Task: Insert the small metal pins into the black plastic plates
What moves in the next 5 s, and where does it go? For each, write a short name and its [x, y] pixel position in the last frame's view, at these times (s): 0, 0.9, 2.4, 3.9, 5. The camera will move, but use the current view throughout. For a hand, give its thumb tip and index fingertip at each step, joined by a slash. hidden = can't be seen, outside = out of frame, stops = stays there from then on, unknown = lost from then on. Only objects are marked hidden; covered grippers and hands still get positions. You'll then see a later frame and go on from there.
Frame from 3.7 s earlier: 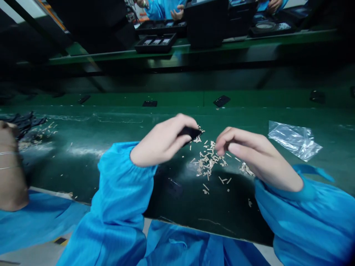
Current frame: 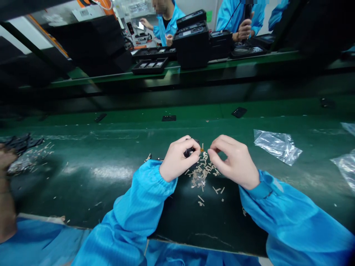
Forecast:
black plastic plate: [190, 151] [188, 157] [192, 153] [195, 149] [197, 154]
small metal pin with amber strip: [201, 150] [198, 149] [209, 156] [210, 155] [210, 164]
left hand: [198, 152]/[200, 156] [195, 150]/[194, 154] [198, 159]/[189, 138] [199, 159]/[195, 132] [196, 159]/[188, 139]
right hand: [212, 149]/[213, 156] [209, 152]/[214, 162] [211, 157]/[214, 163] [212, 156]/[213, 160] [214, 165]/[215, 171]

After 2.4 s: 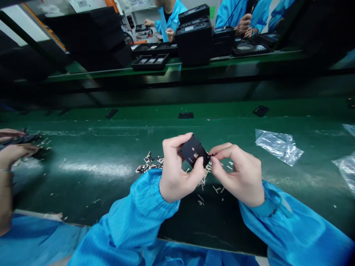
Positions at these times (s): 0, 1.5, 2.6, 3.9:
black plastic plate: [194, 151] [197, 148] [200, 152] [202, 152]
small metal pin with amber strip: [211, 155] [212, 154] [212, 163] hidden
left hand: [200, 158]/[191, 136] [201, 158]/[198, 130] [198, 158]/[191, 137] [207, 157]/[196, 133]
right hand: [213, 157]/[216, 163] [214, 155]/[215, 159] [216, 165]/[218, 171] [212, 160]/[216, 167]

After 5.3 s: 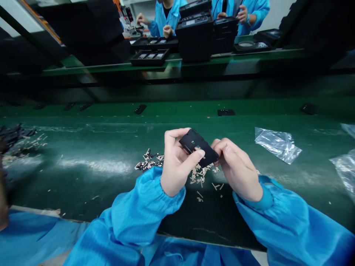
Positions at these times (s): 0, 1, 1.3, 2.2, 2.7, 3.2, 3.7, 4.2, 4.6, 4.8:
black plastic plate: [199, 148] [186, 102] [192, 102] [224, 103] stops
small dark metal pin: hidden hidden hidden hidden hidden [203, 155] [204, 150] [202, 150] [203, 150] [196, 147]
left hand: [204, 151]/[189, 134] [185, 110]/[184, 99] [179, 103]/[175, 97] [168, 163]/[170, 159] [178, 160]/[179, 162] [206, 157]/[199, 159] [201, 152]/[202, 155] [199, 151]/[201, 156] [198, 152]/[202, 156] [194, 148]/[197, 154]
right hand: [223, 146]/[218, 161] [203, 147]/[211, 154] [203, 152]/[208, 156] [194, 174]/[198, 173] [191, 167]/[193, 167] [208, 154]/[206, 158] [208, 150]/[210, 155] [206, 152]/[203, 155] [208, 151]/[204, 155] [210, 150]/[208, 156]

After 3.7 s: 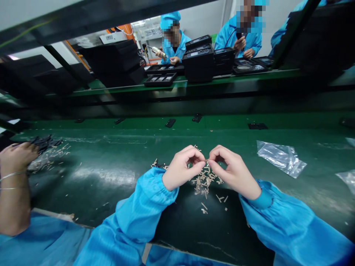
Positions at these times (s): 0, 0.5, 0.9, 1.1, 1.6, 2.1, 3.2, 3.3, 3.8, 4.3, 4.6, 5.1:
black plastic plate: hidden hidden hidden hidden hidden hidden hidden hidden hidden hidden [172, 198] [192, 168]
small dark metal pin: [207, 160] [204, 160] [206, 160] [199, 157] [204, 160] [204, 158] [199, 157] [195, 155] [203, 165] [205, 167] [206, 165] [212, 159]
left hand: [204, 162]/[205, 164] [202, 161]/[204, 166] [201, 161]/[205, 166] [197, 158]/[201, 163] [202, 161]/[205, 164] [202, 161]/[205, 165] [197, 157]/[199, 162] [193, 155]/[196, 158] [198, 169]/[200, 173] [190, 173]/[192, 172] [174, 215]/[178, 196] [191, 171]/[192, 167]
right hand: [210, 160]/[212, 165] [208, 162]/[206, 164] [210, 161]/[206, 165] [212, 160]/[210, 165] [208, 162]/[206, 164] [209, 161]/[203, 163] [217, 161]/[216, 166] [219, 160]/[218, 166] [207, 165]/[209, 169] [205, 168]/[208, 171] [207, 166]/[210, 169] [212, 162]/[216, 166]

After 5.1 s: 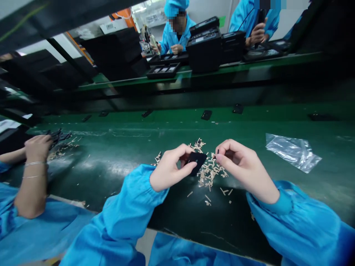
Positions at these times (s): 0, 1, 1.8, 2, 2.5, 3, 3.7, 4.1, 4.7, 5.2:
black plastic plate: [196, 162] [210, 163] [210, 164] [210, 165] [209, 166] [209, 167] [207, 168] [210, 174] [209, 170] [206, 170]
small dark metal pin: [217, 153] [221, 154] [222, 153] [222, 153] [222, 155] [223, 155] [222, 156] [225, 164] [221, 166] hidden
left hand: [195, 165]/[196, 161] [211, 166]/[207, 168] [211, 166]/[208, 167] [210, 167]/[207, 167] [209, 167]/[205, 166] [209, 167]/[205, 166] [209, 165]/[205, 160] [213, 166]/[208, 160] [212, 166]/[206, 162] [210, 169]/[206, 171]
right hand: [216, 156]/[221, 160] [223, 157]/[225, 160] [221, 155]/[223, 159] [221, 155]/[223, 159] [223, 158]/[226, 161] [221, 159]/[225, 161] [220, 161]/[225, 163] [220, 160]/[222, 161] [218, 169]/[220, 175] [213, 180]/[218, 190]

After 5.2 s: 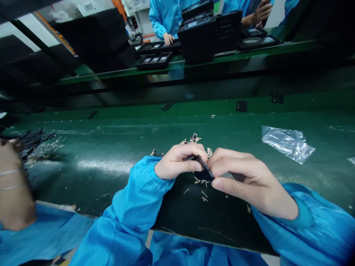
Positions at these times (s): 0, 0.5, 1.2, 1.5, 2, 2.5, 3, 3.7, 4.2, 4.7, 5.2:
black plastic plate: [202, 168] [203, 177] [204, 166] [204, 166] [204, 163] [203, 172] [200, 155] [184, 126] [187, 133] [187, 133] [192, 138]
small metal pin: hidden hidden hidden hidden hidden hidden hidden hidden [195, 137] [196, 138] [203, 141]
left hand: [206, 167]/[203, 169] [205, 174]/[206, 185] [202, 166]/[204, 169] [204, 165]/[205, 168] [206, 162]/[207, 166] [204, 173]/[207, 179] [200, 156]/[202, 157] [183, 134]/[190, 137] [193, 141]/[193, 140] [194, 140]/[194, 140] [199, 143]/[201, 146]
right hand: [210, 180]/[216, 190] [209, 188]/[212, 196] [215, 164]/[214, 175] [214, 167]/[217, 176] [214, 163]/[216, 173] [208, 163]/[209, 173] [212, 153]/[214, 160] [196, 147]/[198, 146] [195, 138]/[197, 140] [195, 137]/[199, 139] [206, 145]/[203, 144]

